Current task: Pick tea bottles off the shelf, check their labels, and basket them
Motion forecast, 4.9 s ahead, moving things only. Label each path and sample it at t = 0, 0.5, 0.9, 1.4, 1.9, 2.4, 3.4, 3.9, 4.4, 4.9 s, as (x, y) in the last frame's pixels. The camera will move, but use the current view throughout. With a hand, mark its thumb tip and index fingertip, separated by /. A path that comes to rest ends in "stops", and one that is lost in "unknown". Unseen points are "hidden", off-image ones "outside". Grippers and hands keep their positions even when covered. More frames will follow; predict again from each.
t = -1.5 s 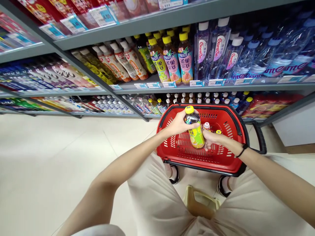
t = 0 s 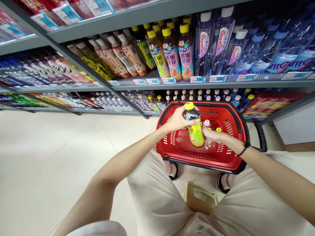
green-label Nestea bottle: (194, 125) (182, 110) (180, 109) (181, 113) (179, 112) (188, 106) (188, 123) (177, 129) stops
yellow-capped dark tea bottle: (219, 132) (219, 132) (219, 132) (219, 132) (219, 132) (219, 132) (219, 132) (219, 132) (211, 132) (207, 132)
left hand: (200, 122)/(197, 111) (174, 91)/(175, 94) (155, 85)/(171, 89) (150, 86)/(172, 92) (152, 85)/(170, 92) (165, 87)/(180, 87) (188, 111)/(183, 118) (180, 128)/(177, 124) (178, 130)/(178, 127) (186, 131)/(185, 126)
right hand: (196, 124)/(192, 139) (196, 116)/(189, 126) (191, 127)/(194, 116) (192, 132)/(195, 115) (193, 123)/(191, 125) (205, 111)/(194, 126) (196, 134)/(200, 134) (215, 133)/(217, 130) (212, 131)/(214, 129) (208, 130)/(210, 130)

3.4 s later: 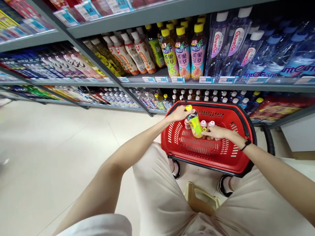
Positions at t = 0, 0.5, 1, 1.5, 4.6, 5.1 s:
green-label Nestea bottle: (194, 123) (182, 129) stops
yellow-capped dark tea bottle: (229, 134) (229, 134) (215, 132) (210, 131) (192, 132) (192, 132)
left hand: (196, 110)/(190, 117) (185, 127)/(182, 123) (183, 129)/(183, 126) (191, 131)/(190, 126) (179, 94)/(179, 95) (180, 58)/(168, 48)
right hand: (202, 135)/(205, 134) (220, 135)/(223, 132) (217, 133)/(219, 131) (213, 132)/(215, 131) (223, 131)/(223, 133) (223, 131)/(222, 131)

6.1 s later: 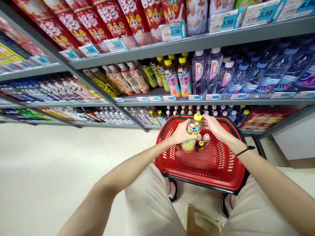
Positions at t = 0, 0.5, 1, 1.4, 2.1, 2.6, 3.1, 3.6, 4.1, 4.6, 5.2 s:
pink-and-green-label Nestea bottle: (192, 132) (189, 131) (181, 125) (183, 125) (183, 122) (183, 119) (181, 120) (185, 120) (180, 119) (183, 120) (183, 120)
left hand: (200, 136)/(196, 123) (197, 132)/(193, 120) (184, 115)/(176, 108) (186, 115)/(179, 107) (175, 110)/(175, 110) (170, 108)/(174, 107) (167, 107)/(173, 106) (171, 109)/(175, 109) (167, 108)/(173, 108) (167, 107)/(173, 109) (166, 107)/(173, 110)
right hand: (201, 115)/(196, 120) (197, 123)/(192, 121) (187, 141)/(184, 135) (186, 148)/(183, 139) (190, 136)/(196, 123) (194, 131)/(198, 119) (196, 122)/(193, 132) (202, 123)/(194, 134) (196, 121)/(192, 128) (191, 130)/(195, 119) (195, 131)/(195, 119)

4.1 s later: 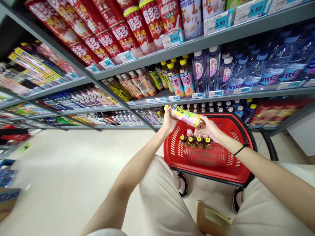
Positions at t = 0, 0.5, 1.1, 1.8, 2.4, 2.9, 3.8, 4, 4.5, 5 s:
right hand: (199, 117)/(195, 123) (194, 124)/(198, 115) (199, 126)/(198, 114) (194, 127)/(199, 117) (197, 119)/(193, 128) (190, 127)/(194, 125) (204, 117)/(195, 125) (197, 118)/(194, 122) (192, 122)/(199, 123) (200, 118)/(193, 131)

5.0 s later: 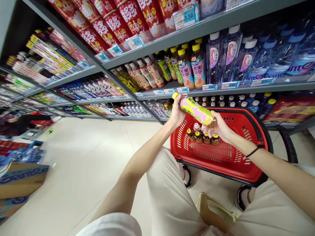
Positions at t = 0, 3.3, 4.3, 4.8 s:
pink-and-green-label Nestea bottle: (195, 110) (192, 141) stops
pink-and-blue-label Nestea bottle: (186, 69) (186, 69) (181, 72) (196, 112)
right hand: (210, 111)/(203, 125) (224, 130)/(226, 132) (223, 134)/(222, 133) (220, 127)/(221, 127)

